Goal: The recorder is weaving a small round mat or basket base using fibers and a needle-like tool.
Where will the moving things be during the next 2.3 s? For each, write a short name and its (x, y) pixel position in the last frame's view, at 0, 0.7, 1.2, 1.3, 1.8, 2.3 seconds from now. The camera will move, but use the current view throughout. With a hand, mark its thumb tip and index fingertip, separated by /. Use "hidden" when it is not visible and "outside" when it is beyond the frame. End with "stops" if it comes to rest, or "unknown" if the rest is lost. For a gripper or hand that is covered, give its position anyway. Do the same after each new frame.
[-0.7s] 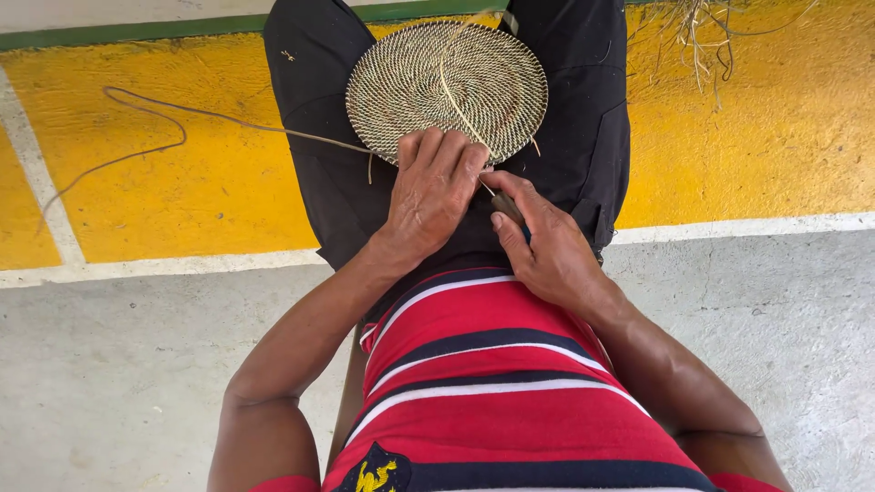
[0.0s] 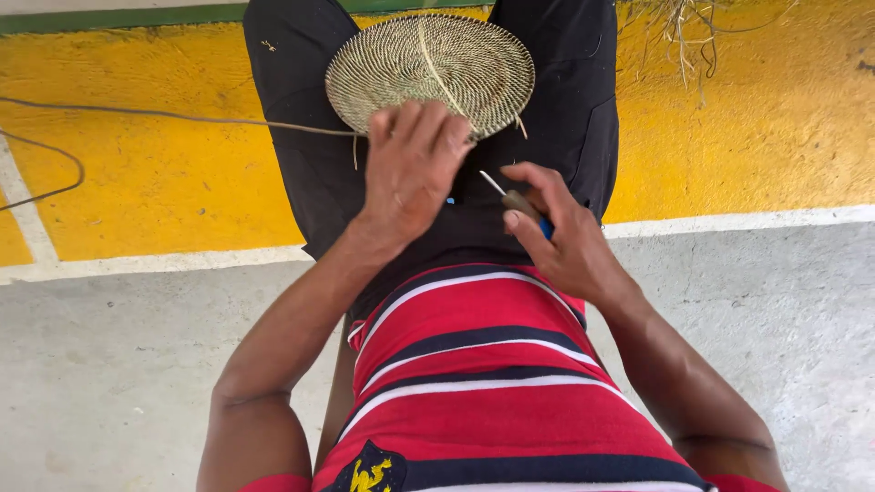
round woven fiber mat: (429, 79) (446, 127) (450, 126) (455, 129) (445, 116) (444, 110)
awl with blue and brown handle: (522, 206) (534, 246) stops
pale weaving fiber strand: (437, 75) (437, 2) outside (543, 26) (480, 34) (557, 103)
left hand: (467, 149)/(467, 128) (475, 155)/(462, 118) (472, 121)/(467, 108) (473, 116)/(476, 105) (464, 95)/(484, 90) (465, 87)/(485, 88)
right hand: (508, 217)/(505, 178) (484, 65)/(484, 87) (501, 74)/(510, 112) (522, 78)/(518, 110) (531, 101)/(580, 39) outside

